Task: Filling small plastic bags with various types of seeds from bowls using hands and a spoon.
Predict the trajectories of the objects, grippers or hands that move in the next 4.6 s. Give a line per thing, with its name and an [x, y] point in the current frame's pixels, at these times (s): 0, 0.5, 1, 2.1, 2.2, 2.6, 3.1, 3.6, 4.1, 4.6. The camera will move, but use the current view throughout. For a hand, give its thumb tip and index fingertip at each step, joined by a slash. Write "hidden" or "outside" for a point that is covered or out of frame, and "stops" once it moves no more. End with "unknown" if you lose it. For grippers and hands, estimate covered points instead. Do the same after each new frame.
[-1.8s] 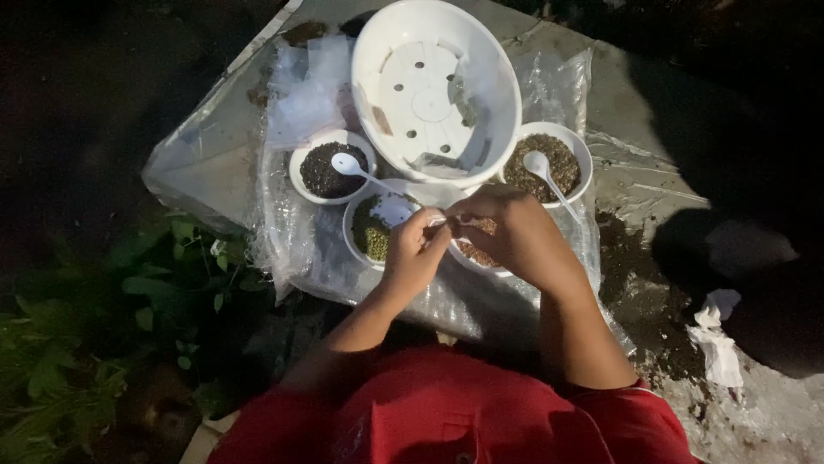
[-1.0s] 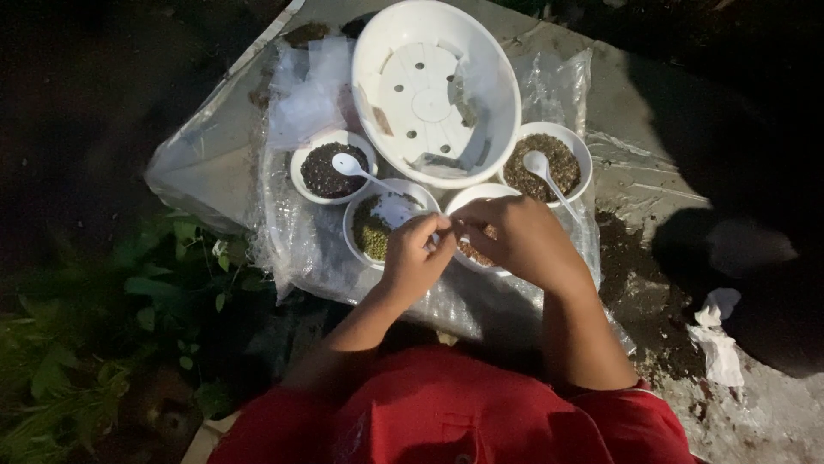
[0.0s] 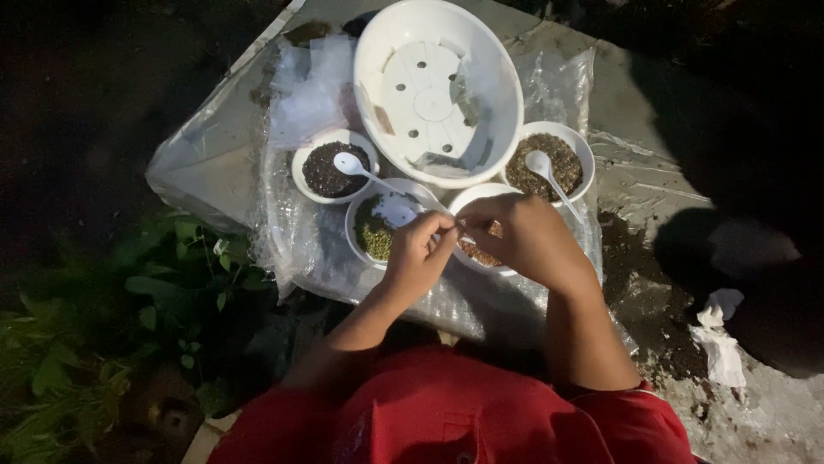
small clear plastic bag: [451, 224] [456, 218] [460, 199] [465, 196] [463, 195] [462, 201] [444, 179] [451, 184] stops
white plastic spoon: [555, 184] [555, 184] [555, 184] [555, 184] [555, 184] [555, 184] [553, 180] [575, 159] [568, 173] [563, 178]
left hand: [458, 229]/[456, 231] [455, 226]/[454, 228] [455, 213]/[457, 219] [465, 209]/[480, 161] [467, 207]/[482, 161] [481, 217]/[480, 166] [468, 193]/[446, 149] [473, 198]/[453, 154] [475, 202]/[454, 158] [477, 205]/[457, 160]
right hand: [468, 234]/[457, 224] [472, 220]/[467, 213] [480, 193]/[467, 179] [483, 195]/[476, 175] [484, 204]/[472, 182] [477, 200]/[465, 185] [553, 197]/[558, 182] [584, 173]/[583, 169] [582, 178]/[576, 179] [573, 175]/[576, 180]

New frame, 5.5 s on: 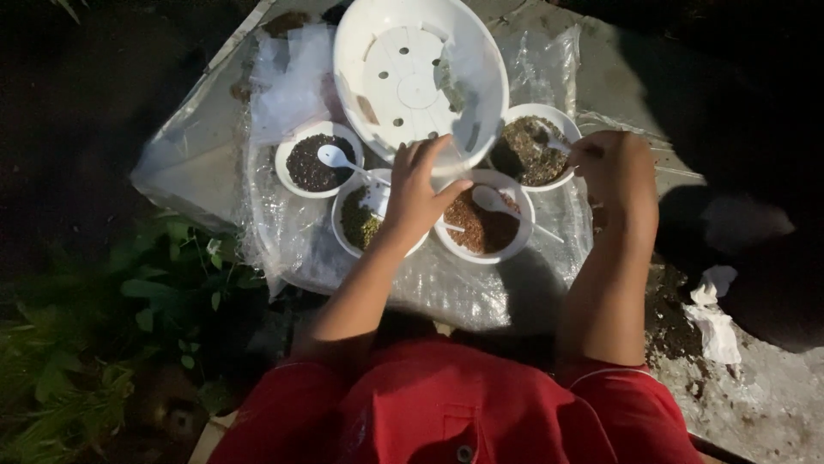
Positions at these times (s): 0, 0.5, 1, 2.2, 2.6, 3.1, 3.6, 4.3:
small clear plastic bag: [447, 166] [458, 169] [438, 154] [451, 165] [449, 165] [424, 163] [428, 166] [441, 145]
white plastic spoon: [564, 148] [510, 169] [557, 133] [557, 152] [504, 159] [553, 151] [552, 154] [549, 161]
left hand: [470, 183]/[447, 136] [474, 186]/[461, 140] [467, 170]/[440, 129] [476, 179]/[453, 135] [475, 178]/[450, 135] [405, 143]/[435, 116] [404, 151]/[445, 120] [457, 181]/[446, 176]
right hand: [577, 157]/[569, 151] [519, 177]/[512, 171] [573, 145]/[566, 133] [578, 159]/[565, 151] [523, 168]/[506, 158] [565, 157]/[561, 148] [481, 165]/[473, 149] [447, 170]/[451, 160]

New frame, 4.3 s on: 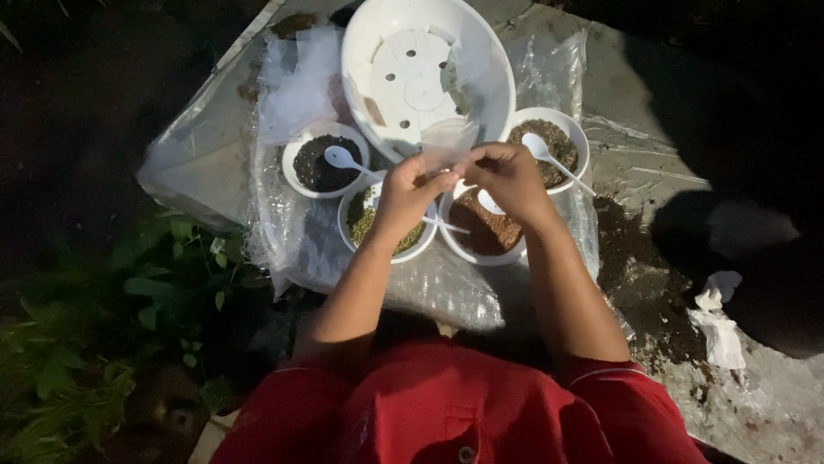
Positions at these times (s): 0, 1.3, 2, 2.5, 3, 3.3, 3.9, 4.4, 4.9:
small clear plastic bag: [447, 146] [446, 140] [444, 142] [440, 142] [444, 141] [445, 140] [449, 146] [448, 146] [445, 169]
left hand: [462, 182]/[451, 177] [447, 171]/[440, 156] [444, 169]/[441, 159] [454, 172]/[441, 158] [453, 171]/[440, 166] [444, 160]/[439, 175] [449, 161]/[438, 168] [435, 157]/[437, 160] [437, 158]/[424, 191]

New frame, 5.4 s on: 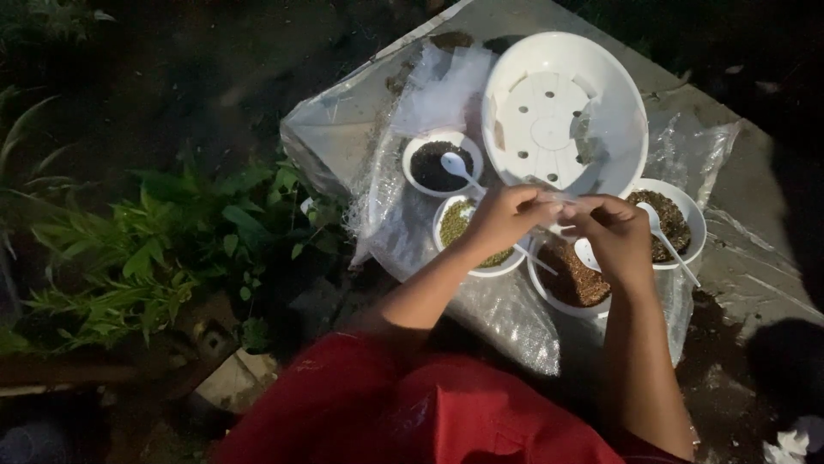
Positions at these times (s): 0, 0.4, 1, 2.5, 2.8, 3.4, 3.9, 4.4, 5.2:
small clear plastic bag: [558, 213] [551, 214] [546, 219] [438, 139] [501, 120] [526, 138] [542, 174] [539, 182] [547, 188]
left hand: [562, 208]/[549, 221] [552, 207]/[551, 209] [543, 214]/[539, 219] [415, 144]/[419, 134] [410, 132]/[414, 117] [462, 153]/[460, 139] [528, 158]/[530, 148] [522, 162]/[534, 159] [414, 148]/[419, 143]
right hand: [565, 212]/[569, 202] [563, 215]/[567, 206] [563, 219]/[557, 207] [437, 151]/[434, 143] [491, 125]/[487, 122] [532, 145]/[534, 140] [555, 162]/[551, 159] [566, 185]/[550, 183] [458, 153]/[447, 148]

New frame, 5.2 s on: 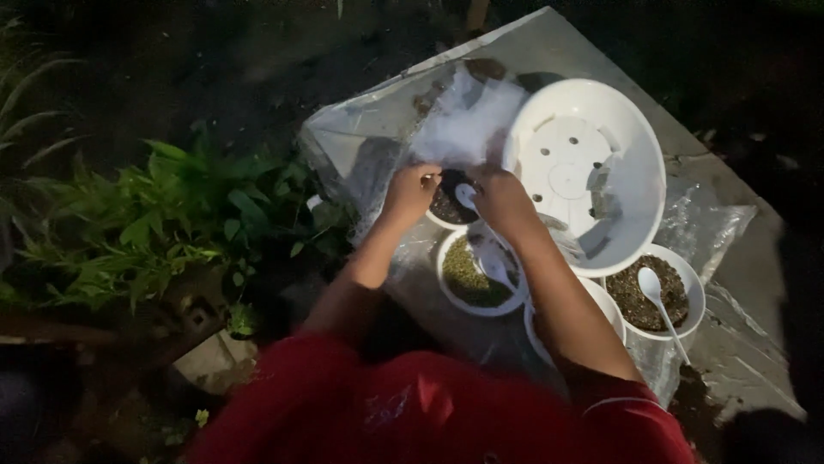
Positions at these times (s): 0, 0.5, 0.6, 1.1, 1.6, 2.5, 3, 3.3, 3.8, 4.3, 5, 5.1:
small clear plastic bag: hidden hidden hidden [460, 163] [464, 164] [476, 170] [466, 164] [437, 159] [443, 168] [445, 170] [444, 177] [444, 182]
white plastic spoon: [472, 204] [472, 204] [472, 204] [472, 204] [472, 204] [472, 204] [472, 204] [483, 215] [492, 206] [478, 219] [483, 213] [486, 209]
left hand: [435, 176]/[440, 171] [438, 185]/[441, 180] [438, 184]/[440, 180] [459, 173]/[450, 168] [472, 159]/[469, 158] [475, 186]/[477, 170] [480, 180]/[464, 146] [457, 161]/[437, 148] [460, 171]/[433, 161] [469, 172]/[438, 161] [458, 192]/[444, 161] [452, 194]/[445, 161]
right hand: [478, 190]/[468, 183] [461, 155]/[464, 153] [463, 158]/[467, 166] [467, 158]/[468, 159] [472, 157]/[468, 154] [483, 168]/[473, 162] [500, 169]/[493, 167] [492, 228]/[488, 225] [501, 227]/[503, 228] [484, 231]/[482, 225] [494, 219]/[488, 210] [498, 220]/[489, 211]

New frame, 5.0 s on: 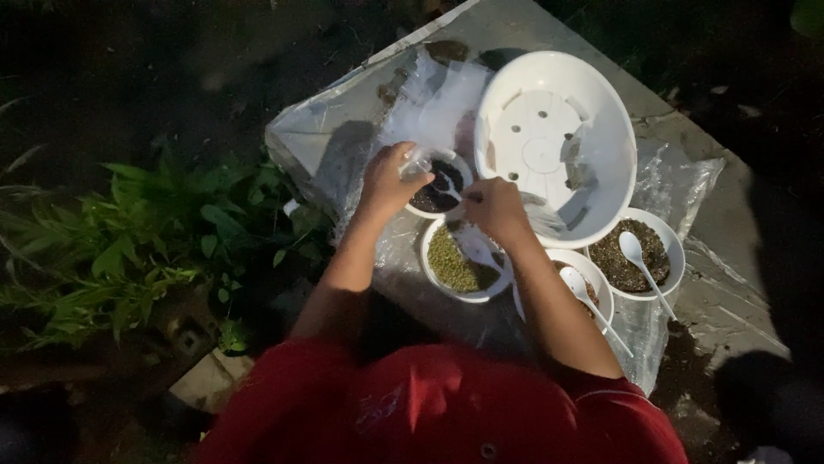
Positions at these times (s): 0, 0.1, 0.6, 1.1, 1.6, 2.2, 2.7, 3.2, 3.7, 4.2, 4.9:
small clear plastic bag: [415, 162] [415, 167] [436, 168] [436, 163] [432, 159] [422, 152] [417, 154] [441, 158] [448, 146] [459, 141] [445, 147]
white plastic spoon: [457, 195] [459, 190] [463, 182] [467, 174] [469, 164] [459, 189] [458, 190] [460, 194] stops
left hand: [431, 177]/[413, 146] [425, 179]/[415, 146] [441, 187]/[439, 151] [439, 178]/[437, 138] [447, 171]/[432, 134] [431, 141]/[426, 120] [393, 131]/[426, 114] [447, 150]/[454, 142] [454, 157]/[440, 144] [450, 155]/[448, 147] [431, 150]/[432, 149]
right hand: [469, 199]/[463, 192] [474, 200]/[464, 192] [474, 195]/[469, 182] [478, 186]/[470, 175] [483, 181]/[477, 169] [471, 199]/[466, 192] [460, 189]/[458, 177] [442, 172]/[441, 170] [455, 164]/[454, 162] [456, 168]/[458, 164] [455, 166]/[454, 168]

